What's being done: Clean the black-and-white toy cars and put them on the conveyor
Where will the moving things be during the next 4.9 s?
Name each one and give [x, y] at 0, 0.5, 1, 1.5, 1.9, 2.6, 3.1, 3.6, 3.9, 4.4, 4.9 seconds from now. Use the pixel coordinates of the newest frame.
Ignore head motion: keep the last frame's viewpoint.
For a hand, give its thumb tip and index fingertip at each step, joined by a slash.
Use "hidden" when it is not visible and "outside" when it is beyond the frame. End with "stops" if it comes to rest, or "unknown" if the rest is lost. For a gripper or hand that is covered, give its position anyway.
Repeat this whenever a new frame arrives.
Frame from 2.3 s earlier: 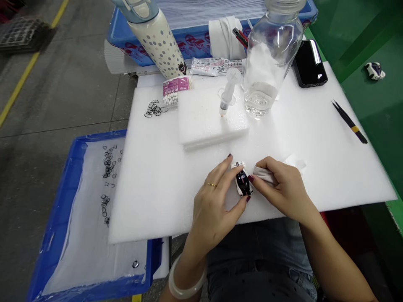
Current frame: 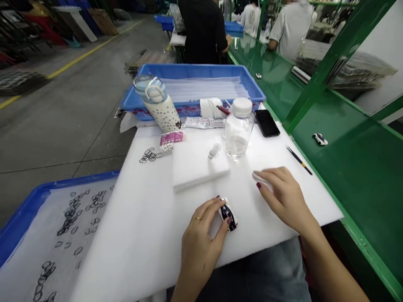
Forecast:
black-and-white toy car: [228, 216] [279, 191] [370, 218] hidden hidden hidden hidden hidden hidden hidden hidden
black-and-white toy car: [320, 139] [320, 139] [320, 139] [320, 139] [309, 142] [221, 235] [216, 229] stops
clear plastic syringe: [214, 152] [214, 152] [214, 152] [214, 152] [214, 152] [209, 155] [230, 205] [247, 215] [245, 213] [248, 214] [251, 216]
left hand: [223, 218]/[224, 202] [202, 224]/[209, 206] unknown
right hand: [258, 188]/[255, 183] [272, 190]/[272, 171] [350, 179]/[366, 169] [325, 148]/[332, 148] [310, 150]/[316, 141] [206, 168]/[207, 163] [225, 203]/[224, 210] [261, 209]/[236, 227] [268, 196]/[247, 224] [278, 203]/[248, 228] [283, 211]/[247, 231]

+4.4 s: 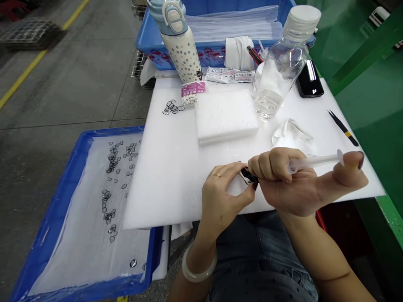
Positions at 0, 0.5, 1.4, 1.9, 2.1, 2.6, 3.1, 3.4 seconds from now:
clear plastic syringe: [296, 164] [298, 168] [235, 101] stops
black tweezers with yellow band: [344, 129] [344, 129] [365, 124] [379, 120] [391, 121] [298, 169] [378, 142] [356, 125]
left hand: [249, 181]/[251, 168] [248, 181]/[249, 166] [245, 187]/[250, 170] [246, 188]/[251, 171] stops
right hand: [373, 141]/[292, 179] [384, 151]/[292, 182] [333, 111]/[320, 112] [390, 120]/[382, 118] [379, 115]/[367, 117] [293, 161]/[277, 170] [379, 139]/[379, 132] [394, 148]/[402, 138]

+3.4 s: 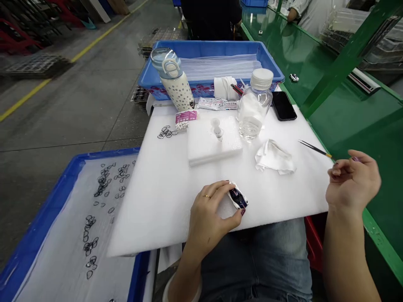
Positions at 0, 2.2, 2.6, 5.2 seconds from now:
white wiping cloth: [275, 158] [305, 147] [318, 154] outside
bunch of small black oval rings: hidden [163, 180] [184, 182] [181, 183]
left hand: [234, 206]/[235, 188] [149, 186]/[158, 178] [177, 187]/[187, 182] [223, 204]/[227, 200]
right hand: [348, 162]/[352, 154] [325, 128]/[318, 127] [337, 119]/[335, 135] outside

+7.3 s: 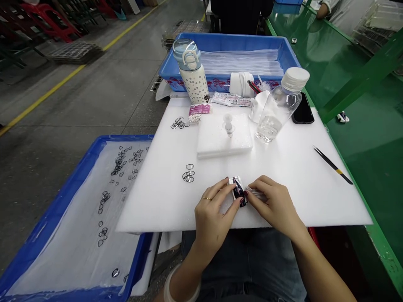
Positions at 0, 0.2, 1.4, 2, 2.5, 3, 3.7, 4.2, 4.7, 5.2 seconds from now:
black-and-white toy car: [238, 191] [237, 191] [231, 188] outside stops
white wiping cloth: [253, 191] [253, 191] [288, 158] stops
left hand: [237, 196]/[234, 184] [237, 195]/[236, 184] [208, 190]/[212, 181] [209, 193]/[215, 193] [209, 194]/[214, 193] [209, 195]/[214, 192] [241, 214]/[245, 214] [277, 209]/[248, 205] [268, 200]/[249, 203] [264, 200]/[247, 202]
right hand: [248, 191]/[247, 194] [245, 190]/[247, 193] [237, 193]/[235, 169] [358, 157]/[355, 152] [307, 129]/[306, 124] [297, 123]/[303, 114] [296, 110]/[307, 106] [298, 109]/[307, 108] [304, 109]/[310, 104] [294, 111]/[308, 101]

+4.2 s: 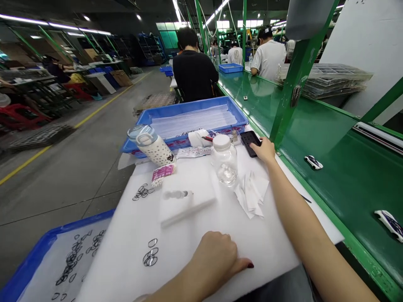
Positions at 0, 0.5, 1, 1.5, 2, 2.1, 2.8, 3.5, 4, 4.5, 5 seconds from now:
left hand: [255, 258]/[226, 265] [244, 250]/[226, 263] [242, 250]/[224, 261] [241, 247]/[222, 260] stops
right hand: [252, 143]/[260, 139] [256, 142]/[261, 136] [250, 145]/[258, 134] [255, 138]/[259, 136] [252, 145]/[257, 133] [252, 145]/[259, 132] [252, 141]/[256, 135] [252, 140]/[257, 134] [250, 137]/[253, 133] [246, 138]/[248, 133] [250, 136]/[253, 133]

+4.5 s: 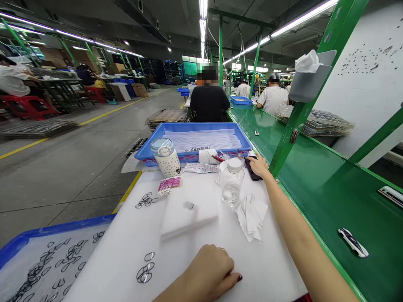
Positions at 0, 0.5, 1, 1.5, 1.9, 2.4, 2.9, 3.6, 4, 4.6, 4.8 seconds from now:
black-and-white toy car: [353, 242] [353, 242] [353, 242] [353, 242] [353, 242] [353, 242] [353, 242] outside outside [198, 300] [201, 300]
clear plastic syringe: [189, 205] [189, 205] [189, 205] [189, 205] [189, 205] [189, 205] [189, 205] [189, 205] [189, 205] [192, 206] [204, 194]
left hand: [235, 277]/[219, 286] [236, 273]/[220, 285] [237, 273]/[219, 285] [237, 271]/[219, 282] [237, 271]/[219, 285] [238, 273]/[221, 286] [242, 275]/[224, 287] outside/[218, 283] outside/[216, 266] outside/[218, 277] outside/[217, 274]
right hand: [248, 163]/[250, 158] [252, 162]/[254, 159] [255, 166]/[257, 163] unknown

